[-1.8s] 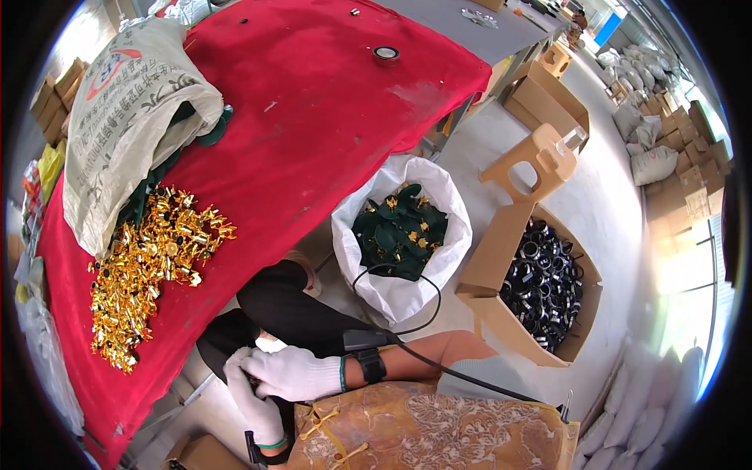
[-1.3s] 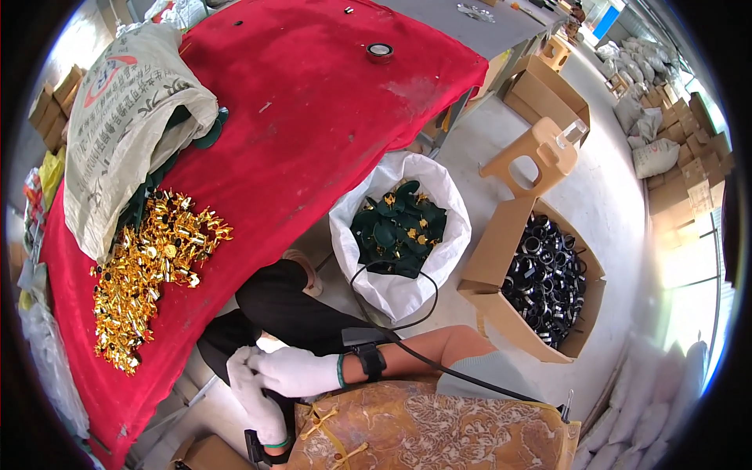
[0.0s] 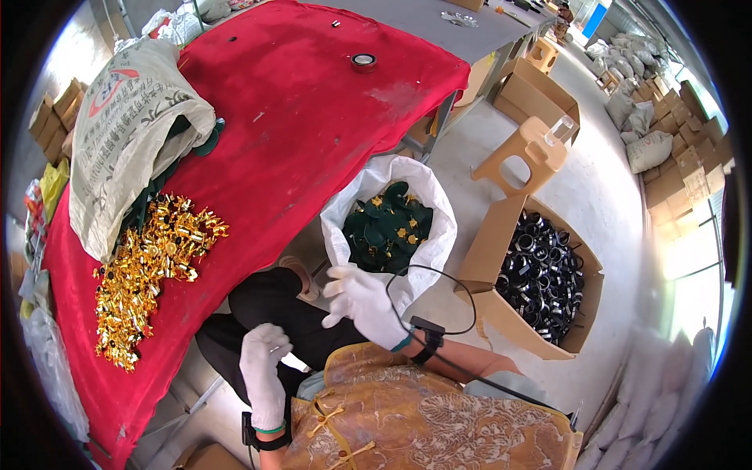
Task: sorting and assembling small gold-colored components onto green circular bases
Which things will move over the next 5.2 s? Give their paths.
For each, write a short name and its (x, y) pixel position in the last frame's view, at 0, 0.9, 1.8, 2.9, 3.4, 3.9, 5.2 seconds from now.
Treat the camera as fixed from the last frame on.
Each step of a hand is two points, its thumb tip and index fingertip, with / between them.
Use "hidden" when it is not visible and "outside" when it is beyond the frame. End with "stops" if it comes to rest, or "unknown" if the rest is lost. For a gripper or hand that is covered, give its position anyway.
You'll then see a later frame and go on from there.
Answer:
white bag of assembled green and gold parts: (389, 230) (389, 230) (389, 230) (391, 239) (391, 243) (406, 235) (401, 240)
left hand: (259, 337)/(268, 325) (508, 375)/(511, 345) (247, 350)/(236, 336) (360, 287)/(328, 258) (366, 281)/(340, 265) (358, 273)/(355, 261) (342, 250)/(342, 238)
right hand: (352, 273)/(336, 269) (194, 409)/(188, 402) (368, 233)/(371, 207) (368, 259)/(367, 240) (390, 270)/(385, 251) (433, 245)/(434, 232) (467, 211)/(469, 212)

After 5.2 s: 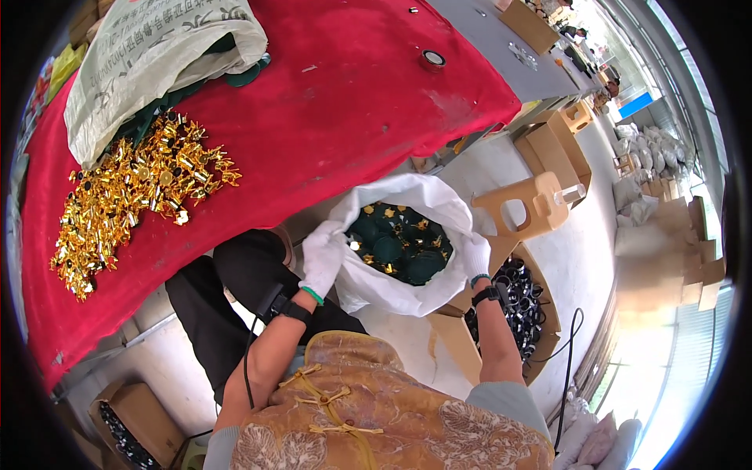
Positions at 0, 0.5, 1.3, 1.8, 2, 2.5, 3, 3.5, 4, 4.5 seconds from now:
white bag of assembled green and gold parts: (399, 244) (384, 249) (390, 245) (426, 205) stops
large printed woven sack: (159, 56) (159, 56) (159, 56) (159, 56) (159, 56) (159, 56) (142, 32) (165, 33) hidden hidden
left hand: (338, 235)/(343, 223) (331, 241)/(338, 231) (342, 252)/(335, 237) (291, 269)/(288, 256) (191, 269)/(172, 250) (140, 257)/(103, 240) (139, 269)/(103, 251) (139, 269)/(107, 254) stops
right hand: (465, 236)/(466, 238) (451, 226)/(447, 229) (360, 300)/(358, 287) (235, 215)/(218, 156) (207, 201)/(194, 147) (176, 135)/(176, 112) (128, 41)/(135, 12) (148, 67)/(155, 48) unknown

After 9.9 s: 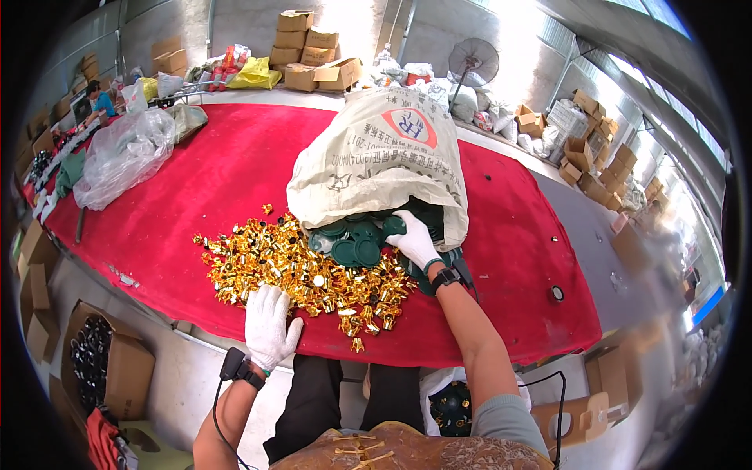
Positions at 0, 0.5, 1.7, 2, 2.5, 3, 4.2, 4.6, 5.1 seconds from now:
stack of green circular bases: (394, 226) (402, 250) (369, 315) (360, 346) (355, 359) (345, 359) (360, 370) (335, 381) (338, 399)
left hand: (299, 323)/(285, 296) (282, 303)/(269, 282) (331, 297)/(367, 289) (326, 330)/(364, 325) (323, 343)/(355, 339) (335, 356)/(351, 346) (335, 393)/(345, 341) (312, 360)/(333, 348) (325, 371)/(342, 358)
right hand: (389, 240)/(394, 215) (396, 265)/(401, 241) (365, 331)/(375, 287) (359, 358)/(369, 314) (377, 354)/(389, 335) (354, 392)/(349, 377) (365, 371)/(370, 358) (344, 401)/(342, 377) (339, 413)/(327, 365)

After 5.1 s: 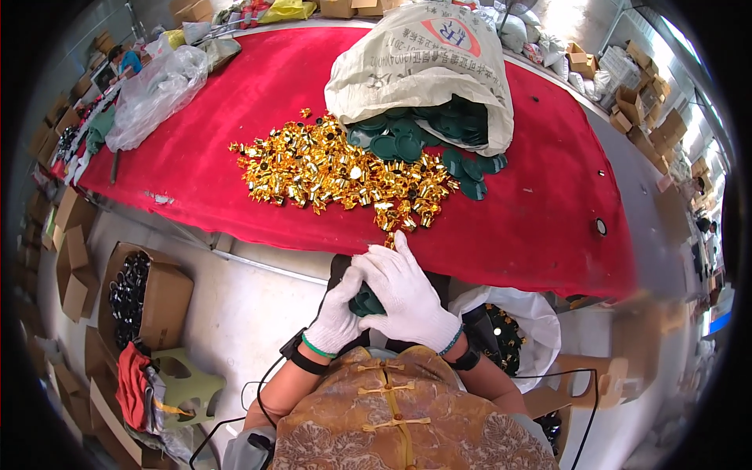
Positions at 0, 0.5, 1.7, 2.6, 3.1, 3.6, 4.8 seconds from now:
stack of green circular bases: (365, 301) (367, 316) (363, 288) (352, 309) (350, 303) (352, 290) (357, 301)
small bunch of gold components: (390, 235) (390, 235) (390, 235) (390, 235) (394, 232) (396, 271) (385, 301)
left hand: (355, 267)/(375, 257) (362, 280)/(384, 271) (378, 311)/(373, 260) (371, 332)/(365, 283) (365, 324)/(363, 288) (374, 323)/(361, 264) (387, 333)/(371, 277)
right hand: (366, 319)/(357, 260) (361, 333)/(362, 287) (363, 319)/(376, 251) (352, 345)/(351, 284) (383, 252)/(395, 230) (397, 281)/(389, 261) (394, 309)/(383, 292)

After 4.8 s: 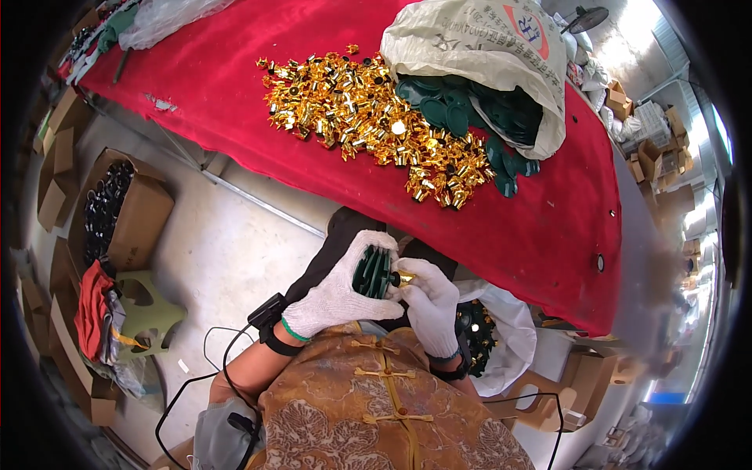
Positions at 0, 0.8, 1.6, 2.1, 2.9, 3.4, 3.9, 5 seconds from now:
stack of green circular bases: (372, 271) (375, 294) (377, 303) (364, 297) (374, 314) (362, 302) (361, 299) (363, 305)
small bunch of gold components: (404, 278) hidden (396, 308) (382, 309) (394, 311) (384, 307) (380, 311) (388, 306)
left hand: (398, 314)/(394, 248) (390, 323)/(396, 273) (382, 315)/(399, 282) (379, 332)/(386, 286) (379, 319)/(395, 293) (374, 332)/(385, 288) (374, 337)/(383, 287) (375, 329)/(388, 293)
right hand: (403, 286)/(398, 266) (395, 292)/(388, 289) (394, 290)/(387, 308) (374, 318)/(377, 299) (390, 291)/(374, 310) (371, 313)/(379, 304) (366, 323)/(376, 302) (371, 315)/(379, 310)

